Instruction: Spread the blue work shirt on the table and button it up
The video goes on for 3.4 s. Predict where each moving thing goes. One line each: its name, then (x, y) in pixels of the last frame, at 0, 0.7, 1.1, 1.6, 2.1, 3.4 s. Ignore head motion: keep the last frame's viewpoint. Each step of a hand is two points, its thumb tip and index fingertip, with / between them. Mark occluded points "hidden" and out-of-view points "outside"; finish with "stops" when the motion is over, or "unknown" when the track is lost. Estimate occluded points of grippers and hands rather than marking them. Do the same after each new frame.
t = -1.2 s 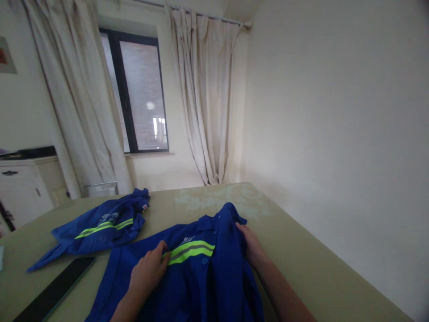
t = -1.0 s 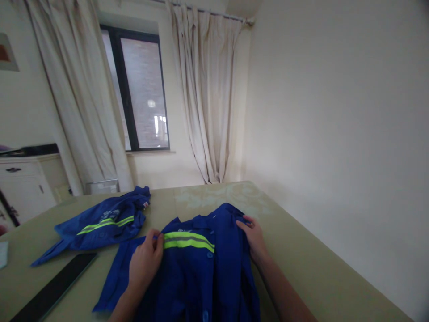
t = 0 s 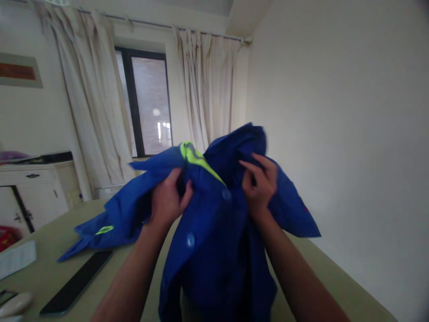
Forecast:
blue work shirt with reflective stripes: (218, 228) (204, 231) (208, 233) (208, 237) (205, 242) (203, 232)
right hand: (247, 171)/(241, 165) (233, 271)/(232, 257) (258, 240)/(255, 240) (258, 241)/(255, 240) (270, 239)/(266, 238) (218, 237)/(217, 240)

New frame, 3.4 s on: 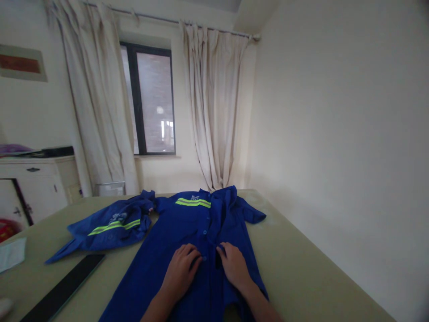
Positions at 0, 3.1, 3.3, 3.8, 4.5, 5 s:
blue work shirt with reflective stripes: (203, 238) (215, 244) (214, 242) (205, 235) stops
right hand: (219, 245)/(218, 247) (271, 210)/(275, 207) (252, 221)/(253, 213) (206, 245)/(206, 230) (207, 272)/(205, 261) (219, 247)/(222, 242)

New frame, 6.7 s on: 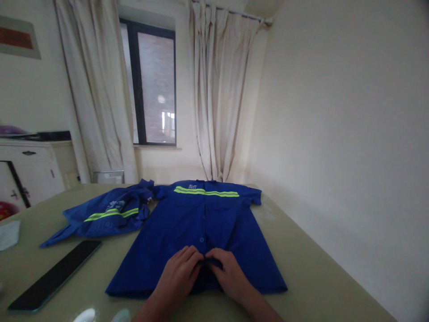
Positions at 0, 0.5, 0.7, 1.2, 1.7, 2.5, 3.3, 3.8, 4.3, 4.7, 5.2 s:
left hand: (197, 263)/(204, 265) (196, 267)/(200, 265) (196, 269)/(200, 265) (199, 267)/(202, 260) (197, 267)/(203, 255) (203, 255)/(202, 261) (201, 259)/(202, 266) (204, 265)/(202, 274) (194, 265)/(203, 248) (199, 247)/(201, 247) (210, 242)/(215, 247)
right hand: (210, 264)/(202, 260) (209, 263)/(202, 260) (209, 264)/(202, 260) (204, 271)/(203, 260) (205, 263)/(202, 260) (202, 273)/(201, 265) (202, 268)/(203, 267) (213, 247)/(208, 238) (210, 254)/(206, 247) (213, 248)/(208, 248) (212, 245)/(206, 245)

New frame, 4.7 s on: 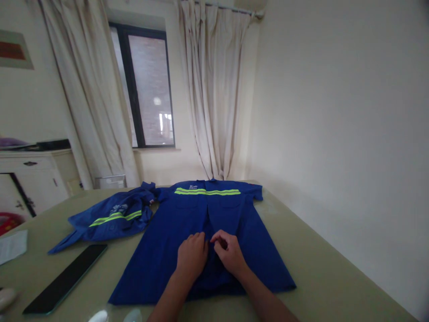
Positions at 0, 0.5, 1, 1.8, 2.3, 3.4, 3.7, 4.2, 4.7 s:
left hand: (202, 244)/(204, 245) (212, 239)/(217, 244) (221, 260)/(223, 253) (214, 242)/(213, 241) (211, 244)/(210, 240) (206, 248)/(209, 248) (206, 245)/(211, 248) (206, 246)/(214, 244) (206, 247)/(215, 239)
right hand: (215, 244)/(211, 245) (214, 242)/(209, 242) (219, 239)/(217, 233) (218, 235)/(216, 236) (222, 241)/(218, 241) (215, 244)/(217, 246) (215, 247)/(214, 248) (216, 242)/(214, 244) (214, 238)/(215, 248)

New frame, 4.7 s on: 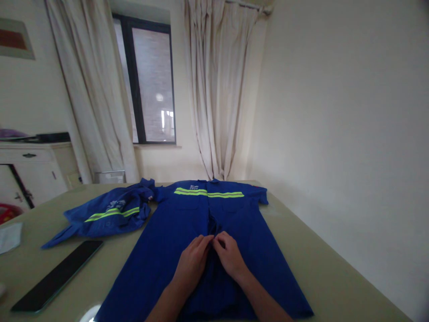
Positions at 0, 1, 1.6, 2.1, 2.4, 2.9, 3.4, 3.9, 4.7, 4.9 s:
blue work shirt with reflective stripes: (208, 237) (208, 239) (208, 238) (210, 240) (210, 249) (214, 250) (212, 254) (212, 250) stops
left hand: (205, 246)/(215, 239) (206, 246)/(209, 247) (200, 250)/(210, 248) (203, 252)/(208, 238) (205, 269)/(211, 257) (209, 239)/(212, 241) stops
right hand: (214, 237)/(214, 248) (212, 247)/(210, 248) (213, 247)/(211, 247) (222, 244)/(215, 241) (217, 242)/(218, 241) (224, 241)/(221, 238) (223, 239)/(220, 235) (222, 234)/(218, 233) (217, 237)/(215, 239) (218, 236)/(214, 237)

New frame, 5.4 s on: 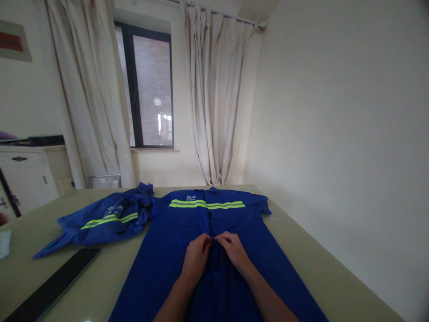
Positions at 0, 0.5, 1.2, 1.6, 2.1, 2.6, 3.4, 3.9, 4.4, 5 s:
blue work shirt with reflective stripes: (214, 256) (214, 256) (215, 258) (215, 258) (215, 271) (217, 274) stops
left hand: (208, 243)/(213, 244) (213, 243)/(214, 242) (210, 244)/(215, 245) (207, 249)/(210, 237) (206, 254)/(208, 249) (204, 238)/(211, 238) (210, 238)/(215, 240) stops
right hand: (218, 238)/(214, 243) (219, 245)/(213, 244) (215, 240)/(213, 243) (224, 245)/(218, 241) (221, 243)/(215, 238) (210, 245)/(218, 241) (220, 241)/(216, 241) (219, 235)/(215, 238) (216, 241)/(215, 240) (215, 240)/(216, 240)

